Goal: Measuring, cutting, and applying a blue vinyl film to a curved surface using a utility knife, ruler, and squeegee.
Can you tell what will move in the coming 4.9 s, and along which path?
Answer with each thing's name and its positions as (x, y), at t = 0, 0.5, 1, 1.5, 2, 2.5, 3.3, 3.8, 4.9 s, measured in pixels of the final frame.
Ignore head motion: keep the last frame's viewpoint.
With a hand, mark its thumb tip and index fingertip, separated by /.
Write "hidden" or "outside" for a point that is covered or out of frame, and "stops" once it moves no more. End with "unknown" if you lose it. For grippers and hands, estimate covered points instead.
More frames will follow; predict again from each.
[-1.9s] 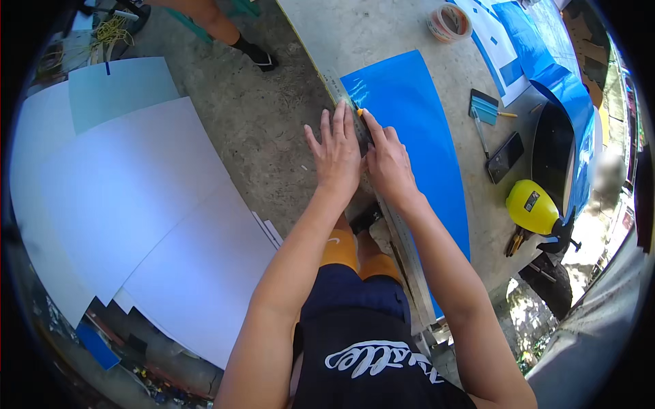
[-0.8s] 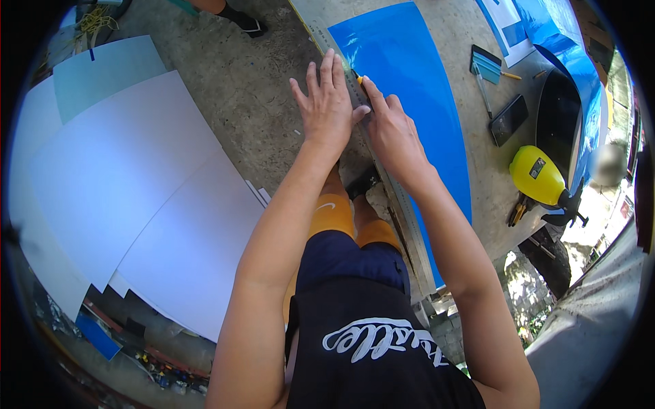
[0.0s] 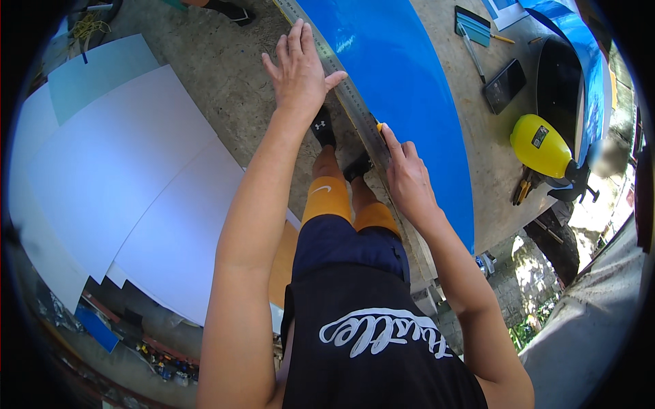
yellow and black utility knife: (384, 133) (378, 128) (376, 125) (401, 182) (398, 188) (396, 187) (414, 236) (410, 236) (425, 267)
left hand: (342, 73)/(307, 25) (374, 147)/(351, 107) (380, 160)/(364, 119) (379, 156)/(356, 113) (390, 192)/(384, 166) (386, 221)/(401, 204) (379, 221)/(396, 200) (382, 244)/(409, 231) (373, 244)/(403, 228)
right hand: (396, 165)/(388, 128) (391, 162)/(383, 124) (390, 164)/(386, 127) (415, 215)/(412, 186) (413, 221)/(412, 194) (409, 223)/(411, 196) (425, 258)/(425, 239) (422, 259)/(423, 242) (432, 280)/(433, 267)

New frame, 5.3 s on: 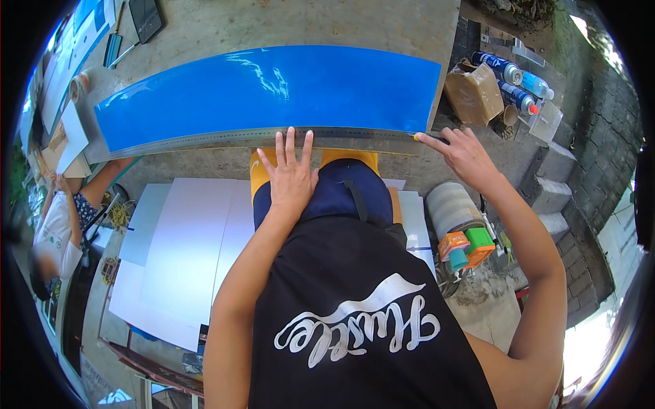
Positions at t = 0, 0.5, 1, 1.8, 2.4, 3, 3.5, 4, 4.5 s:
yellow and black utility knife: (432, 139) (440, 140) (441, 140) (398, 38) (403, 40) stops
left hand: (315, 170)/(311, 133) (316, 170)/(311, 132) (316, 169)/(311, 133) (269, 155)/(257, 137) (262, 139)/(252, 122) stops
right hand: (448, 151)/(421, 135) (456, 151)/(428, 136) (458, 149)/(430, 134) (412, 55)/(421, 33) (425, 128)/(428, 127) (425, 131)/(428, 131) stops

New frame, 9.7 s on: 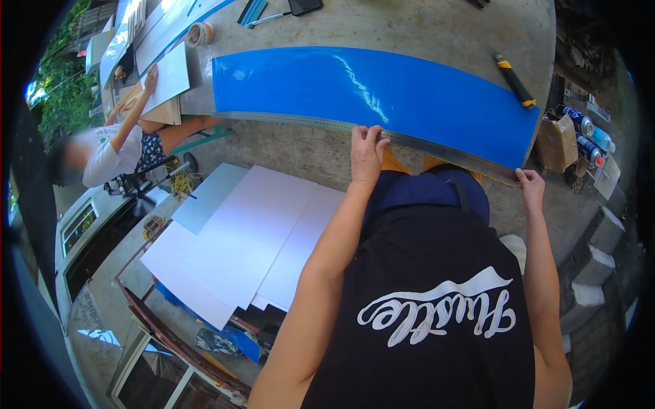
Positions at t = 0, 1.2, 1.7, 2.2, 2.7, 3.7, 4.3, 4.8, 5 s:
long steel ruler: (385, 135) (384, 136) (386, 136) (387, 135) (388, 135) (357, 127) (332, 118) stops
left hand: (386, 140)/(380, 130) (375, 138)/(369, 127) (376, 138)/(370, 127) (377, 138)/(371, 126) (378, 137)/(372, 125) (322, 128)/(311, 129) (226, 114)/(227, 118) stops
right hand: (516, 168)/(518, 172) (509, 165)/(512, 169) (509, 164)/(512, 169) (510, 163)/(513, 168) (511, 163)/(514, 168) (525, 167)/(528, 169) (545, 175)/(544, 174) stops

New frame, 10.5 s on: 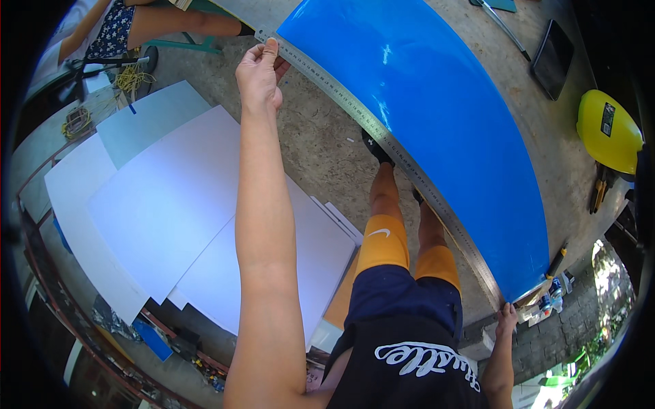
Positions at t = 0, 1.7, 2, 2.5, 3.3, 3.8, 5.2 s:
yellow and black utility knife: (556, 262) (556, 262) (556, 262) (556, 259) (463, 160) (314, 75) (306, 75)
long steel ruler: (399, 154) (396, 168) (420, 183) (406, 168) stops
left hand: (273, 37)/(271, 44) (375, 132)/(323, 84) (374, 130)/(322, 84) (361, 118)/(324, 82) (374, 122)/(328, 74) (375, 127)/(336, 79) (365, 116)/(335, 77)
right hand: (507, 302)/(504, 299) (503, 298)/(499, 298) (512, 293)/(519, 293) (543, 261)/(557, 253) (487, 189)/(492, 143) (379, 105)/(354, 61) (371, 102)/(342, 61)

